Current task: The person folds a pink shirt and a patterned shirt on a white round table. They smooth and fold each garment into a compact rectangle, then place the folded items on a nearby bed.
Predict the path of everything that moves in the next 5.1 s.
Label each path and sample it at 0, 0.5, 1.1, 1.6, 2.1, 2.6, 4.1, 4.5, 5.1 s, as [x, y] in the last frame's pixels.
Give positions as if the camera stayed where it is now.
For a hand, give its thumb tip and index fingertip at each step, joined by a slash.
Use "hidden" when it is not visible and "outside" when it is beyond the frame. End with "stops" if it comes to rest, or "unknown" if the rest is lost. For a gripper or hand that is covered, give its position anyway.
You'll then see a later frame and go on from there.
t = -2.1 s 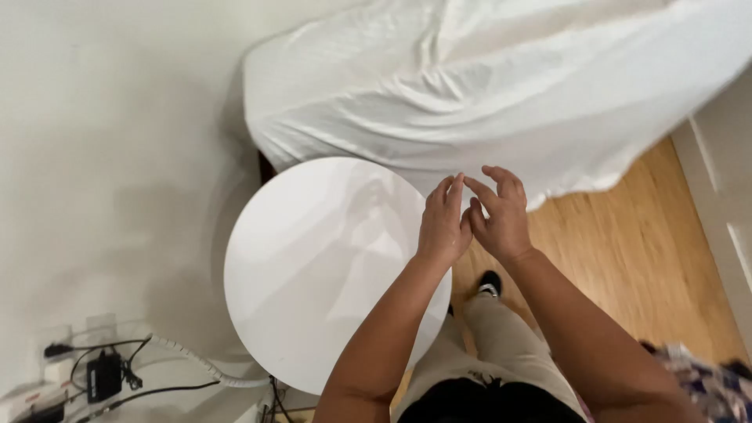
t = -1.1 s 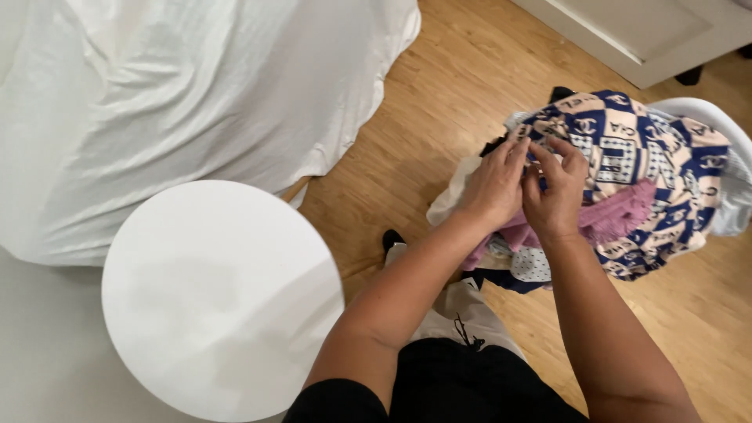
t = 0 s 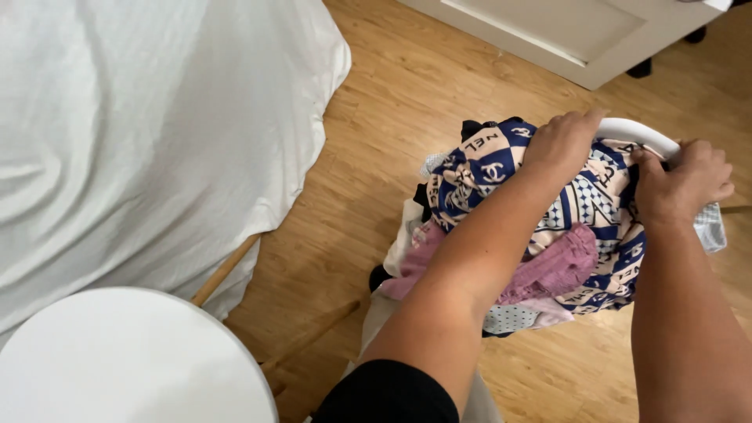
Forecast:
white chair piled with clothes: [564, 217] [440, 161] [319, 190] [260, 182] [253, 169] [253, 203] stops
pink button-up shirt: [523, 273] [523, 273] [523, 273] [523, 273] [523, 273] [297, 232] outside [194, 402] outside
left hand: [584, 130]/[599, 109] [373, 88]/[367, 63] [204, 205]/[186, 200] [133, 203]/[119, 201] [116, 195]/[98, 194] [276, 253]/[255, 253] outside outside outside
right hand: [640, 162]/[673, 160] [420, 60]/[434, 34] [208, 162]/[191, 137] [136, 159]/[119, 134] [118, 147]/[95, 125] [243, 224]/[208, 218] outside outside outside

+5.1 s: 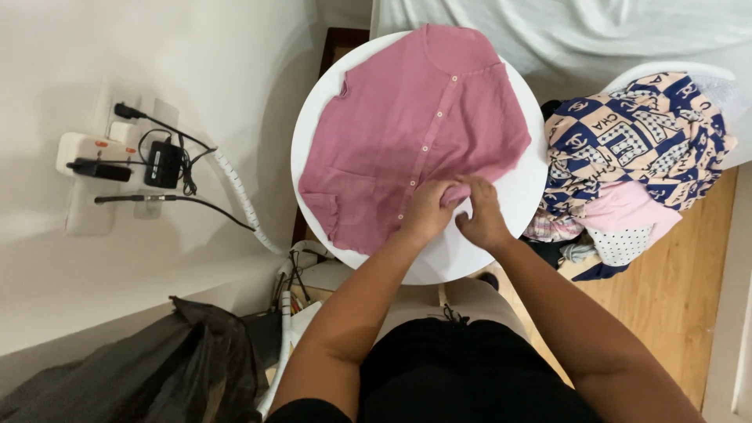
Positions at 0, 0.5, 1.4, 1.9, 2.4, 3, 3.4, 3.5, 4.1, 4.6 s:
pink button-up shirt: [414, 139] [437, 163] [397, 9] [404, 93] [404, 125] [394, 112] [390, 99] [393, 100] [407, 106] [410, 137]
left hand: [456, 198]/[457, 185] [448, 219]/[460, 211] outside [297, 184]/[296, 180] [336, 238]/[331, 236] [282, 154]/[286, 155] [291, 118]/[270, 118] [322, 122]/[312, 119] [372, 137]/[348, 118] [390, 180]/[367, 162]
right hand: [464, 215]/[459, 179] [532, 137]/[518, 136] unknown

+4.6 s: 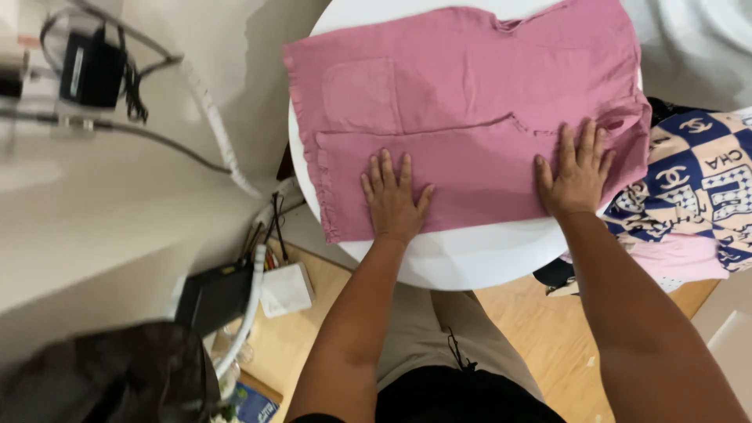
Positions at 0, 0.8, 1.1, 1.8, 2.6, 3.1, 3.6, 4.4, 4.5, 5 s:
pink button-up shirt: [468, 123] [445, 105] [460, 113] [468, 154] [441, 172] [447, 178] [440, 164] [442, 165] [440, 165] [439, 136]
left hand: [429, 183]/[404, 151] [332, 70]/[342, 41] [327, 46]/[339, 12] [341, 181]/[346, 180] [527, 121]/[511, 96] [525, 126]/[521, 91] [531, 174]/[545, 157] [444, 188]/[447, 179] [447, 197]/[449, 188] [396, 155]/[390, 141]
right hand: [538, 156]/[567, 120] [384, 67]/[367, 27] [400, 36]/outside [461, 154]/[462, 152] [582, 74]/[571, 67] [572, 91]/[563, 81] [606, 141]/[603, 136] [488, 173]/[488, 163] [490, 178]/[491, 169] [474, 130]/[510, 105]

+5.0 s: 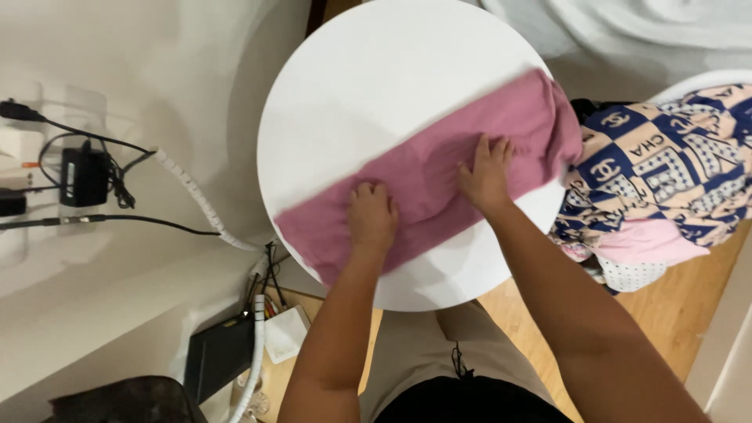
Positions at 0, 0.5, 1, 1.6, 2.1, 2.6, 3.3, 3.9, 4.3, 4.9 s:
pink button-up shirt: [429, 176] [423, 166] [420, 162] [421, 167] [426, 166] [412, 169] [425, 180] [420, 171] [423, 184] [428, 201]
left hand: [393, 202]/[385, 191] [427, 231]/[424, 220] [426, 224]/[418, 218] [462, 284]/[454, 272] [492, 278]/[486, 269] [437, 267]/[426, 268] [446, 168]/[453, 145] [457, 178]/[458, 163] [466, 233]/[451, 201] [467, 297]/[459, 264]
right hand: [461, 164]/[488, 134] [413, 121]/[393, 100] [442, 231]/[427, 205] [444, 183]/[438, 165] [457, 168]/[459, 141] [438, 219]/[426, 196] [430, 84]/[442, 94] [426, 65]/[426, 60] [400, 139]/[385, 121] [465, 286]/[459, 257]

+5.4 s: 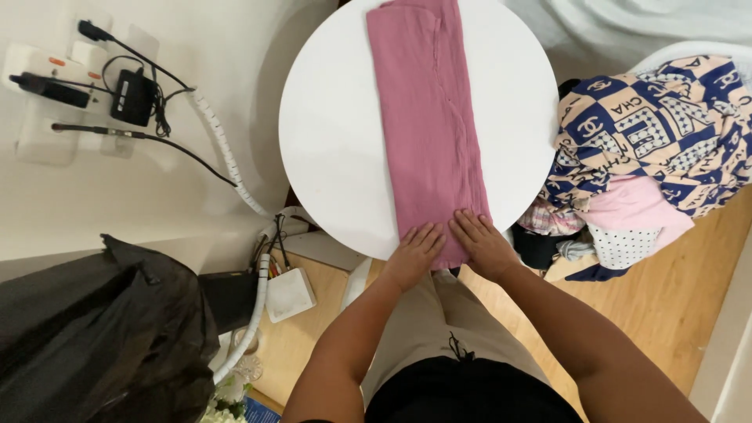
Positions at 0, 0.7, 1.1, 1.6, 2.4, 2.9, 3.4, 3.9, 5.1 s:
pink button-up shirt: [428, 129] [438, 99] [448, 68] [438, 77] [439, 78] [458, 105] [462, 110] [459, 92] [467, 115]
left hand: [427, 257]/[442, 233] [414, 135]/[412, 125] [414, 40]/[409, 27] [423, 68]/[427, 39] [436, 123]/[431, 94] [443, 77]/[448, 41] [441, 73]/[436, 61] [429, 84]/[434, 76] [424, 106]/[429, 97]
right hand: [465, 260]/[451, 220] [486, 140]/[481, 134] [485, 20]/[482, 12] [455, 45]/[455, 14] [450, 122]/[445, 93] [473, 76]/[470, 44] [478, 65]/[480, 49] [482, 88]/[477, 73] [500, 91]/[494, 76]

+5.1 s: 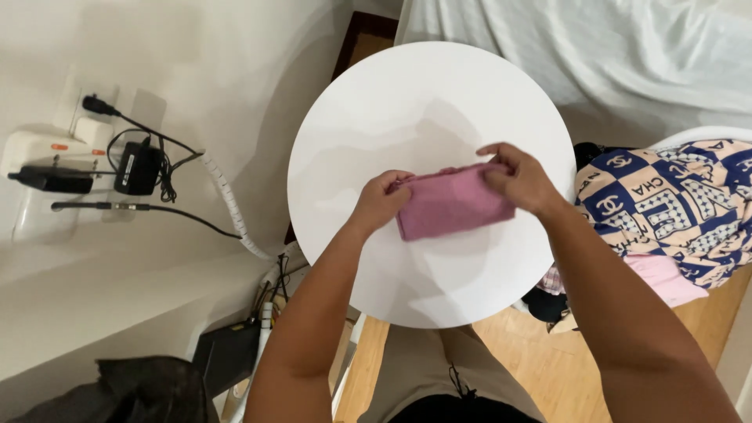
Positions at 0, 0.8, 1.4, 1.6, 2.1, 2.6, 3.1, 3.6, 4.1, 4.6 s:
pink button-up shirt: [454, 202] [454, 173] [455, 222] [460, 249] [546, 314] [653, 418] outside outside outside outside
left hand: [408, 194]/[413, 180] [452, 190]/[443, 158] [435, 223]/[393, 205] [440, 245]/[389, 239] [511, 328]/[448, 304] [573, 418]/[602, 397] outside outside outside outside
right hand: [486, 181]/[479, 162] [449, 167]/[456, 139] [489, 202]/[506, 188] [493, 227]/[507, 227] [593, 293]/[579, 282] outside/[708, 399] outside outside outside outside

